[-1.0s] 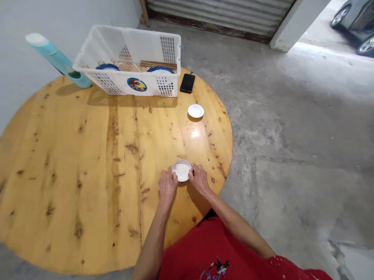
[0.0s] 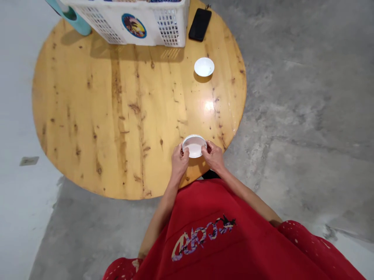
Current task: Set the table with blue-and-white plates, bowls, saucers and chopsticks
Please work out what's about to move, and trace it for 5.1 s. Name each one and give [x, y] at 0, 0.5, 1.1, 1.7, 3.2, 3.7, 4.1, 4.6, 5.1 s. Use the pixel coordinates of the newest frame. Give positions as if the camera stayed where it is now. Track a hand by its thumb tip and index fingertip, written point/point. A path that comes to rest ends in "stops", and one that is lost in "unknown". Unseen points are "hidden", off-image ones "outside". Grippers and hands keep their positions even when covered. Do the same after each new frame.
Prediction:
small white saucer: [194, 146] [196, 153] [221, 146] [273, 122] [218, 85] [204, 65] [200, 66] [200, 67] [199, 69]
left hand: [186, 149]/[188, 148] [190, 154]/[192, 153] [218, 145]/[217, 143] [269, 123]/[266, 120] [214, 90]/[214, 90] [199, 67]/[199, 72] [196, 69]/[193, 73] [196, 71]/[189, 74] [197, 67]/[195, 75]
right hand: [203, 148]/[201, 147] [203, 157]/[202, 158] [231, 146]/[227, 144] [286, 123]/[277, 118] [226, 78]/[220, 83] [210, 59]/[210, 65] [207, 58]/[205, 63] [206, 59]/[202, 62] [204, 64]/[204, 68]

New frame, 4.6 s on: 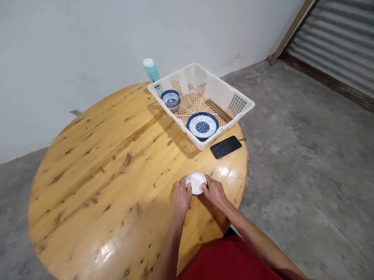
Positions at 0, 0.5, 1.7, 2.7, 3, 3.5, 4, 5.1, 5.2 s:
small white saucer: [196, 183] [197, 183] [226, 261] [325, 194] [318, 181] [295, 127] [214, 77] [190, 90] [189, 91]
left hand: [188, 184]/[186, 177] [192, 182]/[191, 181] [213, 239]/[211, 231] [284, 187]/[279, 187] [278, 179]/[274, 182] [267, 130]/[254, 123] [205, 120]/[194, 118] [202, 122]/[194, 119] [202, 122]/[194, 119]
right hand: [204, 184]/[203, 178] [201, 183]/[201, 183] [222, 239]/[223, 233] [295, 191]/[279, 187] [290, 182]/[270, 179] [269, 136]/[253, 137] [212, 87]/[210, 88] unknown

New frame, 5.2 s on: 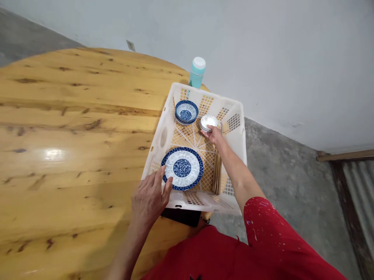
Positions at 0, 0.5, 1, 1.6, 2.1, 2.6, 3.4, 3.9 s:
small white saucer: [210, 123] [210, 123] [209, 123] [211, 125] [213, 123] [212, 126] [210, 136] [210, 136]
left hand: [170, 178]/[167, 167] [170, 179]/[167, 168] [170, 179]/[167, 169] [169, 179]/[167, 169] [169, 179]/[168, 168] [169, 179]/[167, 168] [172, 181]/[169, 170] [91, 240]/[99, 225]

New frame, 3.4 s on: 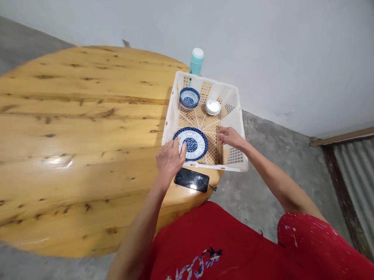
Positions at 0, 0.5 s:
left hand: [185, 144]/[181, 138] [126, 190]/[129, 183]
right hand: [218, 136]/[216, 138] [218, 179]/[211, 174]

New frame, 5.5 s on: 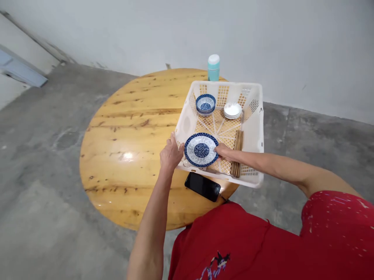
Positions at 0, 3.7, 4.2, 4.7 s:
blue-and-white plate: [201, 150] hidden [209, 137] [198, 156]

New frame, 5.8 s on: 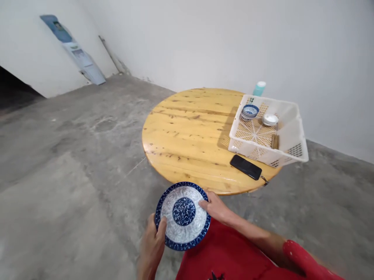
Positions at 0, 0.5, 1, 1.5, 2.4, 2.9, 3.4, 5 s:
blue-and-white plate: [183, 213] [181, 173] [191, 160] [193, 159] [184, 123] [188, 119] [188, 118] [189, 115]
left hand: [164, 216]/[164, 217] [167, 168]/[167, 171] [181, 153]/[181, 154] [184, 148]/[185, 149] [180, 117]/[181, 119] [183, 113]/[184, 115] [184, 112]/[183, 115] unknown
right hand: [201, 205]/[196, 203] [195, 171]/[193, 170] [203, 160]/[202, 160] [200, 161]/[201, 163] [188, 126]/[189, 127] [192, 123]/[192, 124] [193, 122]/[193, 123] [192, 119]/[191, 121]

